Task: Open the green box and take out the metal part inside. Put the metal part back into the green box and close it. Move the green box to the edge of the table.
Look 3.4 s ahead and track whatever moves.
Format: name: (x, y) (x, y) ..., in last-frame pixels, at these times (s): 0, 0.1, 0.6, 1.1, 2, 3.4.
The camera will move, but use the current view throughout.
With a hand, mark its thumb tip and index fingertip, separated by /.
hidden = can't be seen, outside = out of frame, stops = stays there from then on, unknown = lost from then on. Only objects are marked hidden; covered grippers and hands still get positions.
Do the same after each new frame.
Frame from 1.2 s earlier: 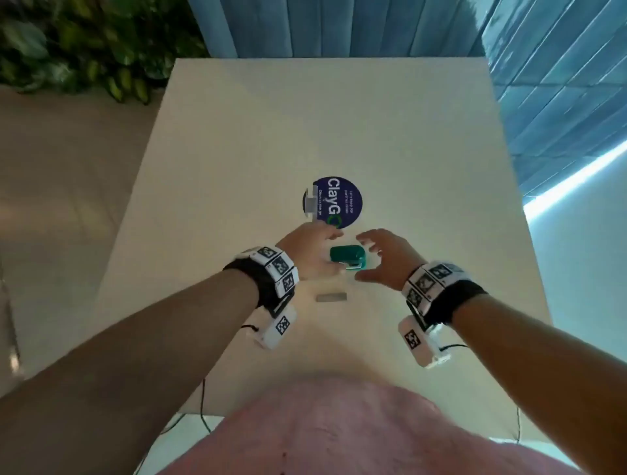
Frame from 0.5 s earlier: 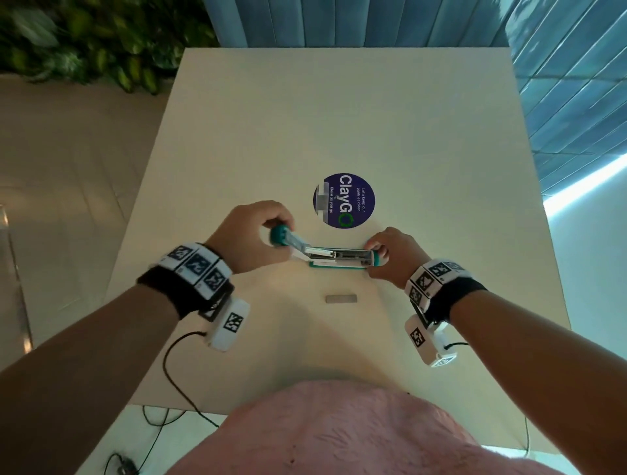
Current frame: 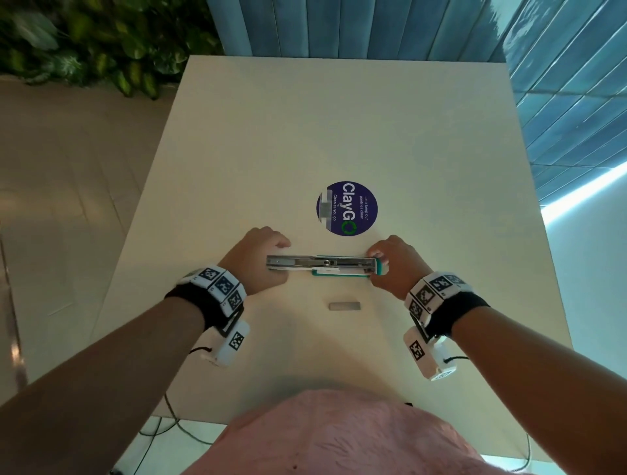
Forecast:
green stapler: (331, 264) (331, 265) (332, 265) (330, 264) (331, 264) (360, 262)
strip of metal staples: (344, 306) (344, 306) (347, 306) (357, 263) hidden hidden
left hand: (285, 273)/(289, 249) (306, 276)/(307, 250) (329, 272)/(329, 254) (326, 272)/(329, 256) (280, 274)/(282, 246) (362, 272)/(368, 245)
right hand: (372, 277)/(368, 255) (364, 277)/(362, 248) (342, 308)/(336, 302) (352, 264)/(351, 261) (366, 280)/(366, 255) (368, 275)/(367, 257)

